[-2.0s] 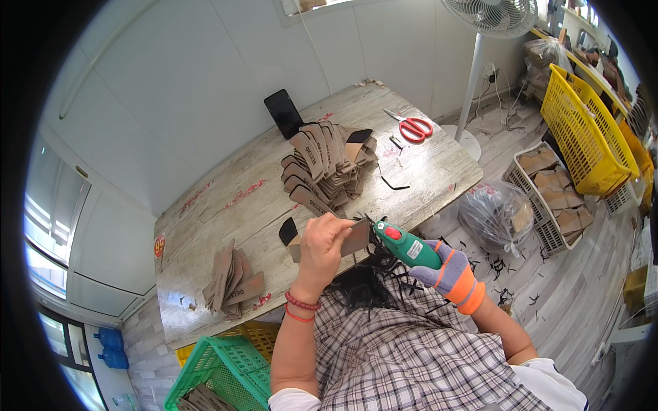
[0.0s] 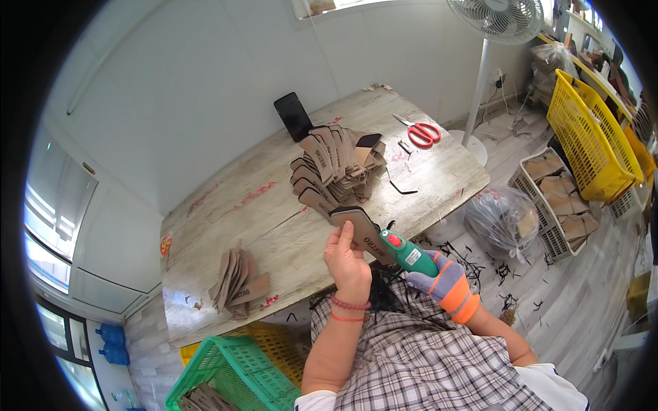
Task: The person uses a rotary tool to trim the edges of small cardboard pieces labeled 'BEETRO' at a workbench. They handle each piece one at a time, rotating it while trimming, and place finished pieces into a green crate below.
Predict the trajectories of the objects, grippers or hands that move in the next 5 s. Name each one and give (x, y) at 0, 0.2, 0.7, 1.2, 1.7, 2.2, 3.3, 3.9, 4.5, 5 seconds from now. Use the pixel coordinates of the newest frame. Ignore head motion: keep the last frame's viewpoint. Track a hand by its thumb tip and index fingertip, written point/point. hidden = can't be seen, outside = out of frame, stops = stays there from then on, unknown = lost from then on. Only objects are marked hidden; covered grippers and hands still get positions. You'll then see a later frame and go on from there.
brown BEETRO cardboard piece: (365, 234) (368, 234) (373, 232) (374, 232) (379, 240) (376, 240) (375, 245) (371, 236) (369, 247) (356, 247)
left hand: (345, 226)/(347, 221) (349, 225)/(352, 221) (354, 224)/(357, 219) (356, 223)/(358, 219) (363, 228)/(365, 226) (358, 229)/(360, 226) (362, 230)/(365, 226) (363, 227)/(366, 222) (368, 238)/(369, 235) (358, 235)/(357, 234)

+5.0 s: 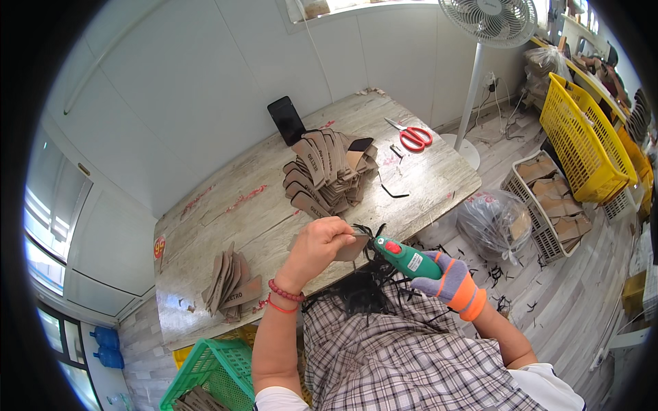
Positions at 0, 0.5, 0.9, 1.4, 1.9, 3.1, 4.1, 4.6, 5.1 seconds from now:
green electric trimming tool: (408, 260) (397, 261) (400, 264) (400, 263) (370, 223) (376, 244) stops
brown BEETRO cardboard piece: (347, 250) (344, 260) (340, 259) (344, 261) (335, 269) (336, 253) (349, 270) (354, 271) (358, 272)
red-handled scissors: (410, 136) (410, 136) (410, 136) (410, 136) (410, 136) (405, 143) (378, 296) stops
left hand: (350, 238)/(348, 237) (346, 250)/(344, 250) (340, 251)/(340, 249) (345, 250)/(345, 248) (321, 252)/(318, 249) (317, 238)/(311, 235) (343, 256)/(334, 254) unknown
right hand: (411, 285)/(416, 260) (401, 285)/(407, 261) (406, 287)/(411, 265) (405, 285)/(410, 259) (374, 246)/(387, 215) (413, 150)/(417, 145) (373, 309)/(372, 288) (381, 306)/(376, 295) (379, 305)/(380, 299)

